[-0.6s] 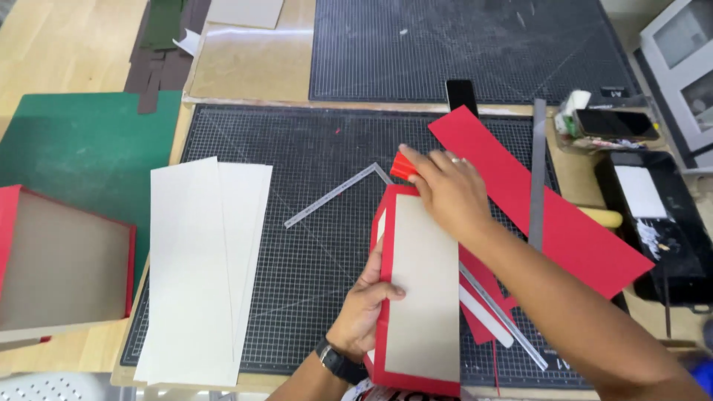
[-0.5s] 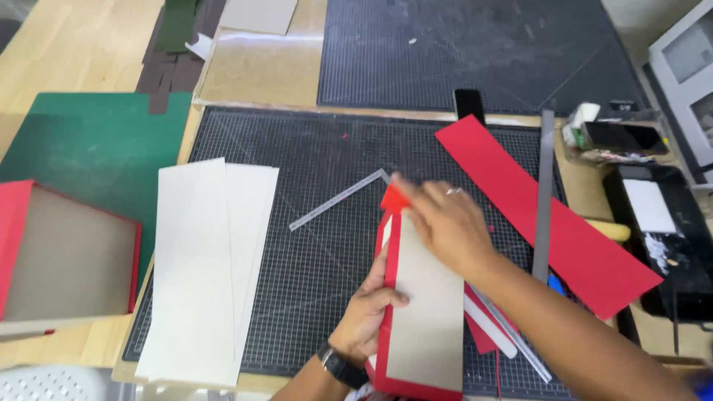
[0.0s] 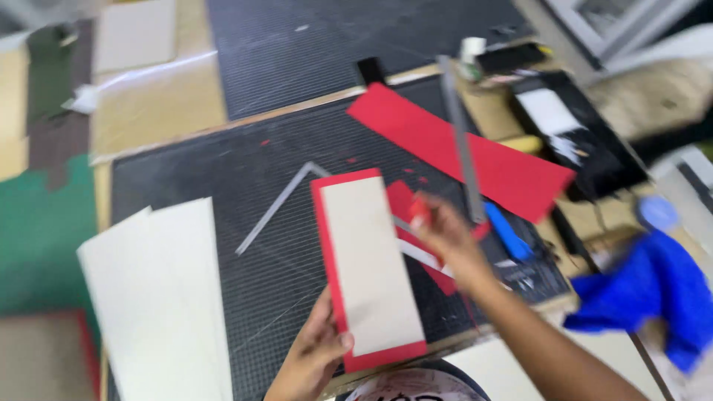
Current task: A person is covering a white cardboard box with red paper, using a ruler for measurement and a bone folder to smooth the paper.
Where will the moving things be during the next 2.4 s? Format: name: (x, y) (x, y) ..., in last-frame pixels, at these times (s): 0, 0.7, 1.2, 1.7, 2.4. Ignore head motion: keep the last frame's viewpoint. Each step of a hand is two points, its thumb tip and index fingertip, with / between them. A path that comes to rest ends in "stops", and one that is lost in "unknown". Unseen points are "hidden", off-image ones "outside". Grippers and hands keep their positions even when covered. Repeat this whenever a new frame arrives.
cardboard box with red paper edges: (369, 271) outside outside outside outside
small red-orange plastic scraper: (419, 212) (598, 370) outside outside (648, 367)
left hand: (347, 332)/(350, 271) outside outside/(627, 397) outside/(640, 400) outside/(646, 398)
right hand: (416, 222)/(419, 197) outside outside outside (669, 387)/(672, 362)

